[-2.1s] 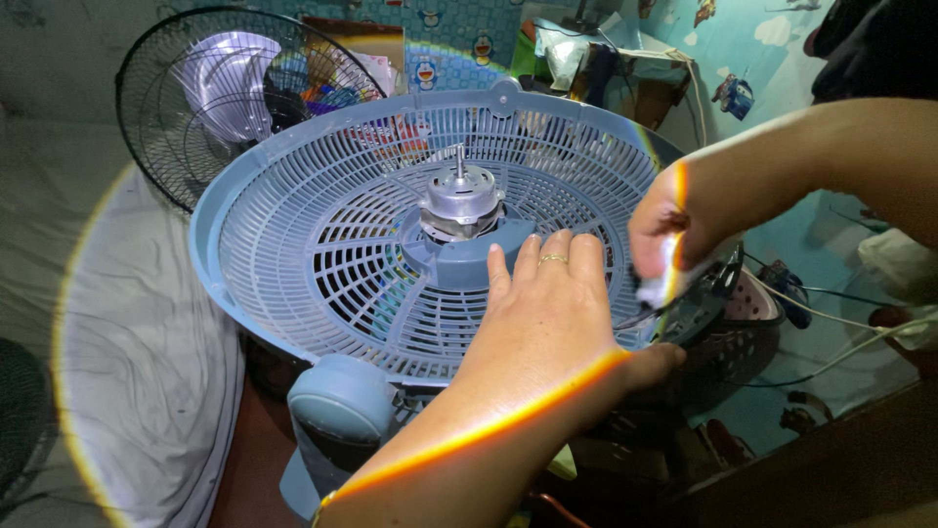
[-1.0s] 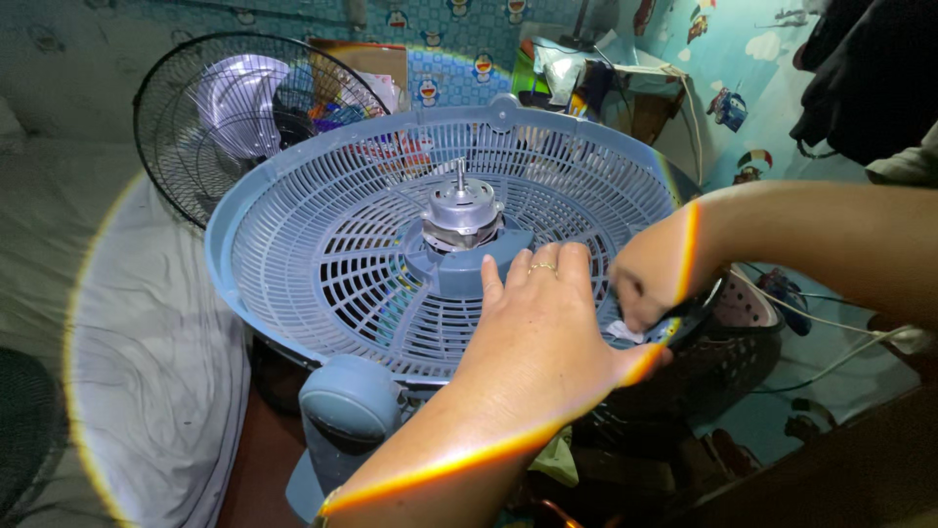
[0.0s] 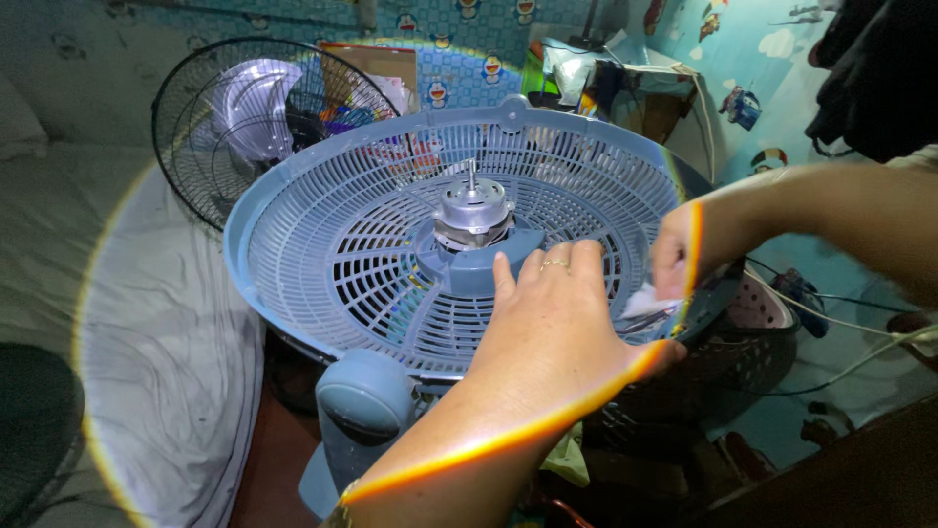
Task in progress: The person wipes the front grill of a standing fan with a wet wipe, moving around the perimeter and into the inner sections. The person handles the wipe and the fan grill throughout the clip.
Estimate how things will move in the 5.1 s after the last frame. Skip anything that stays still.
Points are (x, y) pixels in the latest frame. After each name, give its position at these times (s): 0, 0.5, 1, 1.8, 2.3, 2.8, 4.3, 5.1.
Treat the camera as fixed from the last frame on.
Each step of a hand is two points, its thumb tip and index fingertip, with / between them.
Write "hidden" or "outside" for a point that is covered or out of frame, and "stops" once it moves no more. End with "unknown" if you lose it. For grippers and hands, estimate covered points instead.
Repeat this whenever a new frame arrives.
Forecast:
white wet wipe: (646, 304) (641, 314) (689, 287) (679, 289) (678, 292) (689, 220) (675, 217) (693, 242)
blue standing fan with plastic grill: (469, 245) (470, 243) (473, 243) (494, 250) (501, 248) (510, 247) (487, 248) (495, 248)
left hand: (671, 355)/(588, 265) (674, 357)/(596, 272) (670, 363)/(586, 273) (684, 368)/(591, 251) (690, 366)/(596, 248) (700, 366)/(593, 251) (681, 366)/(590, 261) (684, 370)/(595, 253)
right hand: (672, 310)/(667, 307) (647, 314)/(630, 312) (724, 261)/(712, 266) (701, 288)/(687, 285) (701, 288)/(691, 281) (677, 201)/(672, 194) (668, 205)/(664, 199) (738, 241)/(724, 255)

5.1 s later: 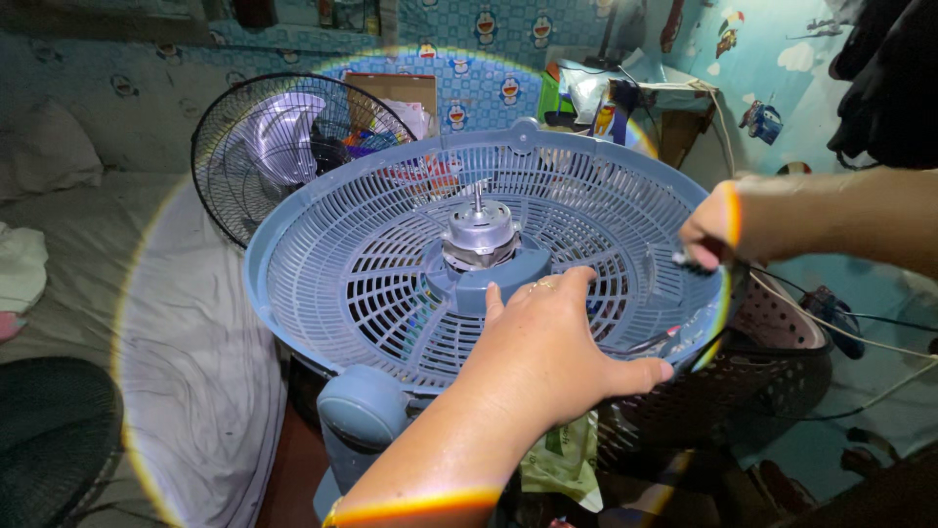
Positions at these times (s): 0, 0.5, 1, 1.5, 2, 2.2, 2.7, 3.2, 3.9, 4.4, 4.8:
white wet wipe: (687, 258) (664, 228) (673, 224) (640, 325) (631, 323) (634, 258) (636, 247) (620, 334) (637, 346) (623, 350) (620, 347)
blue standing fan with plastic grill: (487, 264) (489, 267) (497, 269) (491, 267) (489, 270) (494, 272) (490, 271) (490, 268) (474, 262) (466, 260) (460, 256)
left hand: (663, 381)/(583, 269) (662, 377)/(588, 266) (671, 383)/(590, 269) (671, 384)/(600, 285) (671, 387)/(600, 287) (667, 391)/(590, 283) (667, 387)/(585, 273) (668, 387)/(583, 267) (663, 385)/(579, 271) (646, 382)/(578, 273) (633, 387)/(588, 291)
right hand: (732, 257)/(718, 270) (673, 227)/(672, 221) (681, 213)/(673, 216) (665, 295)/(653, 313) (664, 302)/(647, 320) (649, 246)/(635, 252) (662, 263)/(650, 263) (662, 339)/(631, 338) (660, 341)/(664, 334) (641, 356)/(632, 351) (660, 351)/(681, 342)

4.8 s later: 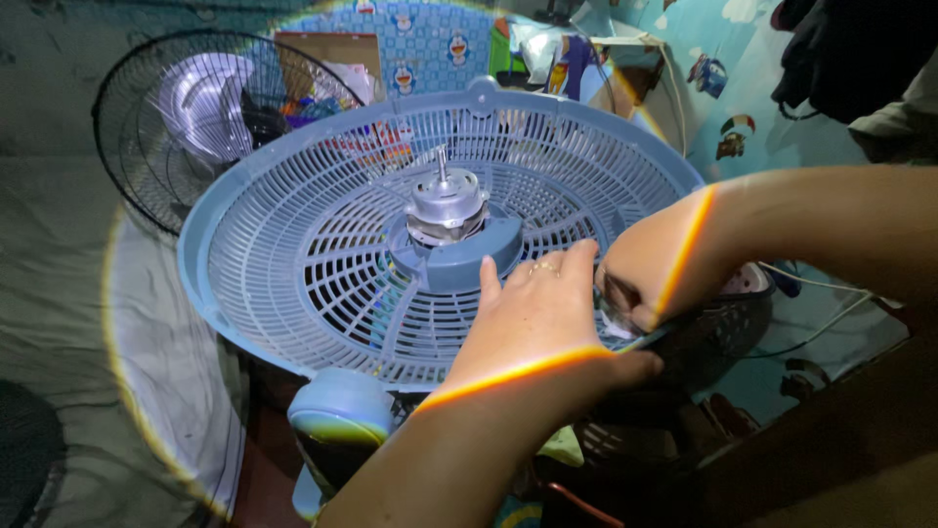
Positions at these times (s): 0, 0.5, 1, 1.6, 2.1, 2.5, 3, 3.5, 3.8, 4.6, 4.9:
white wet wipe: (616, 324) (635, 286) (641, 307) (635, 315) (630, 307) (630, 314) (670, 302) (686, 272) (689, 158) (670, 202) (662, 193)
blue standing fan with plastic grill: (446, 241) (451, 231) (490, 228) (547, 230) (497, 212) (530, 208) (595, 216) (607, 224) (590, 228) (556, 238) (558, 238)
left hand: (647, 372)/(588, 270) (659, 362)/(603, 247) (686, 360)/(609, 251) (677, 348)/(583, 211) (663, 335)/(578, 197) (666, 341)/(596, 188) (693, 344)/(616, 194) (704, 364)/(608, 214) (711, 350)/(600, 224) (756, 286)/(658, 208) (753, 283)/(658, 208)
right hand: (658, 325)/(677, 314) (664, 297)/(648, 291) (662, 297)/(650, 311) (670, 316)/(645, 323) (645, 315)/(629, 311) (644, 313)/(629, 305) (675, 315)/(655, 302) (684, 238)/(665, 228) (713, 118)/(674, 119) (697, 216)/(678, 228) (679, 187)/(658, 187)

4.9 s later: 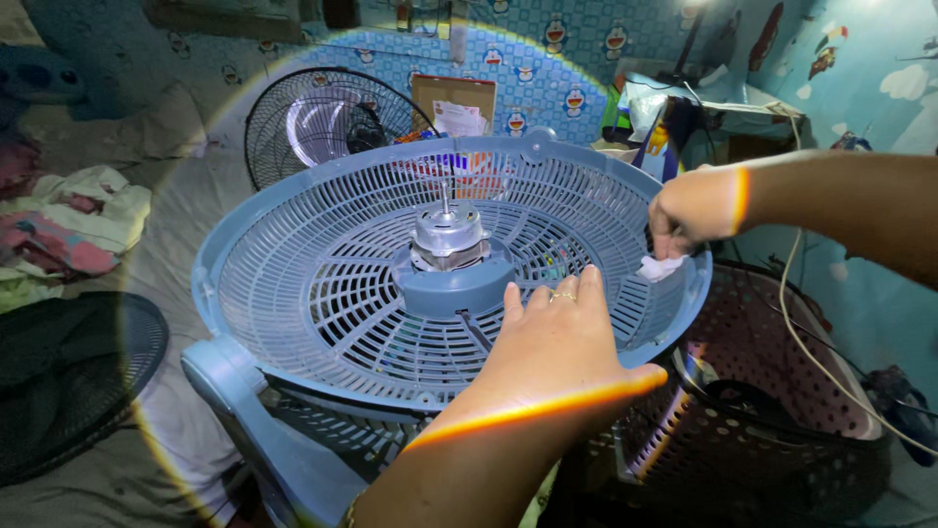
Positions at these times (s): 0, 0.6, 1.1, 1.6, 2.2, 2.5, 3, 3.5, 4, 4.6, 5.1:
white wet wipe: (661, 265) (632, 336) (639, 336) (667, 198) (652, 205) (680, 236) (667, 223) (678, 265) (628, 220) (633, 229) (648, 248)
blue standing fan with plastic grill: (450, 271) (455, 272) (453, 271) (451, 271) (458, 271) (461, 269) (461, 272) (461, 272) (461, 275) (472, 272) (458, 269)
left hand: (653, 380)/(580, 269) (661, 386)/(581, 266) (665, 393)/(572, 254) (663, 392)/(570, 259) (657, 386)/(570, 252) (661, 386)/(572, 248) (661, 387)/(568, 248) (657, 397)/(571, 251) (665, 389)/(565, 252) (671, 397)/(573, 256) (661, 396)/(572, 257)
right hand: (680, 263)/(659, 259) (660, 334)/(650, 337) (648, 355)/(617, 356) (664, 186)/(643, 187) (660, 203)/(658, 200) (687, 229)/(689, 224) (679, 223)/(677, 222) (696, 260)/(708, 262) (635, 216)/(633, 216) (637, 213)/(624, 213) (643, 232)/(615, 253)

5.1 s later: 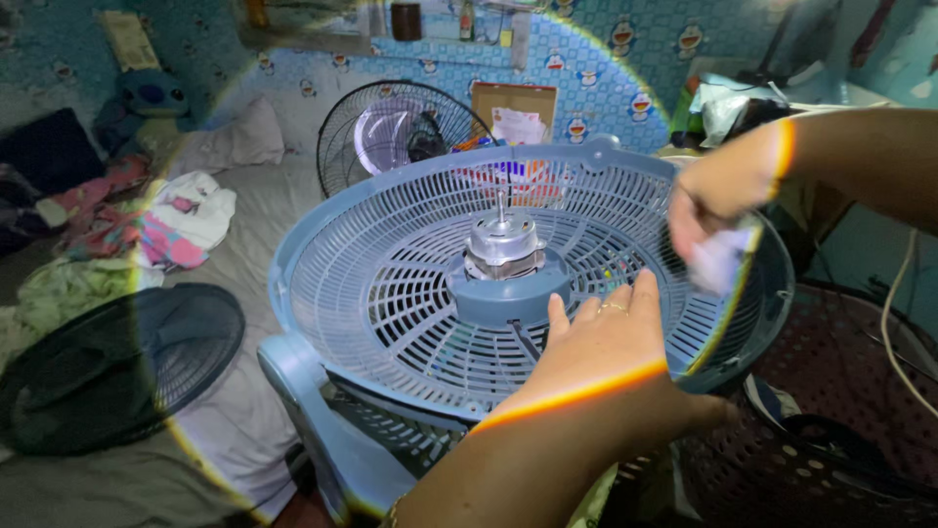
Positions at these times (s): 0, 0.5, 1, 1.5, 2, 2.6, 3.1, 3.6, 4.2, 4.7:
white wet wipe: (720, 260) (725, 298) (667, 192) (628, 218) (632, 193) (627, 169) (614, 152) (625, 163) (522, 165) (533, 162)
blue standing fan with plastic grill: (513, 279) (496, 280) (482, 285) (543, 286) (547, 290) (503, 280) (532, 297) (520, 288) (507, 285) (511, 278)
left hand: (729, 424)/(632, 269) (665, 475)/(619, 318) (612, 368)/(577, 291) (566, 356)/(529, 301) (562, 371)/(530, 327) (458, 276)/(465, 239) (372, 226)/(379, 213) (393, 232)/(394, 210) (393, 215)/(396, 197) (396, 217)/(401, 200)
right hand: (714, 242)/(682, 264) (744, 294)/(729, 297) (690, 198)/(687, 183) (649, 226)/(656, 229) (641, 206)/(652, 203) (653, 189)/(642, 187) (639, 173)/(625, 161) (627, 177)/(628, 169) (541, 180)/(535, 170) (538, 184)/(542, 174)

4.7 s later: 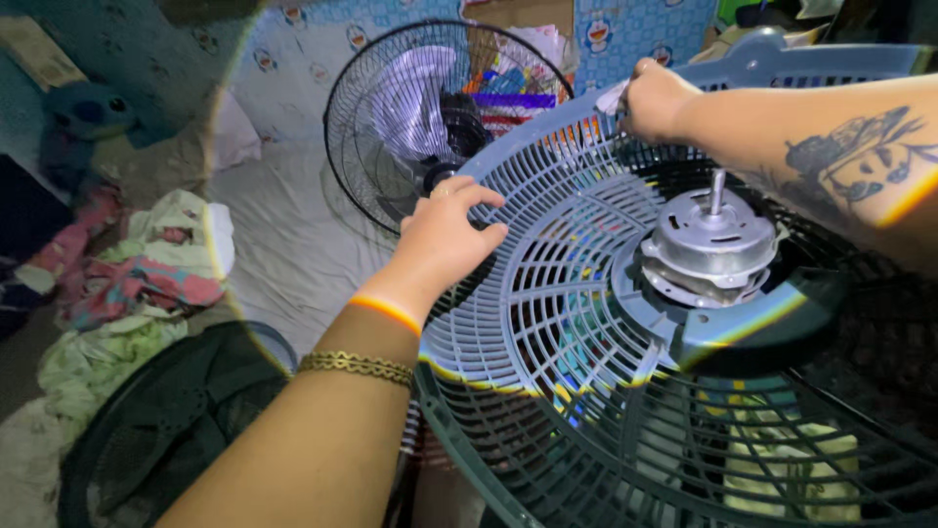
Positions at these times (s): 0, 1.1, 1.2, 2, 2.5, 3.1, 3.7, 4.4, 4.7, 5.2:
white wet wipe: (613, 98) (611, 95) (611, 97) (483, 169) (490, 171) (456, 192) (469, 226) (452, 240) (464, 233) (450, 257)
blue standing fan with plastic grill: (718, 293) (707, 293) (708, 291) (690, 291) (713, 292) (712, 286) (725, 284) (667, 273) (680, 280) (672, 268)
left hand: (500, 235)/(495, 206) (491, 240)/(488, 213) (492, 239)/(489, 212) (480, 213)/(478, 191) (467, 197)/(454, 165) (441, 200)/(452, 213) (429, 186)/(455, 199) (420, 217)/(424, 219) (442, 210)/(457, 210) (436, 210)/(449, 213)
right hand: (627, 127)/(626, 112) (626, 139)/(633, 109) (635, 135)/(631, 108) (519, 197)/(519, 185) (503, 197)/(506, 186) (466, 212)/(465, 212) (470, 218)/(470, 213) (459, 233)/(470, 222) (467, 231)/(464, 212) (451, 239)/(440, 223)

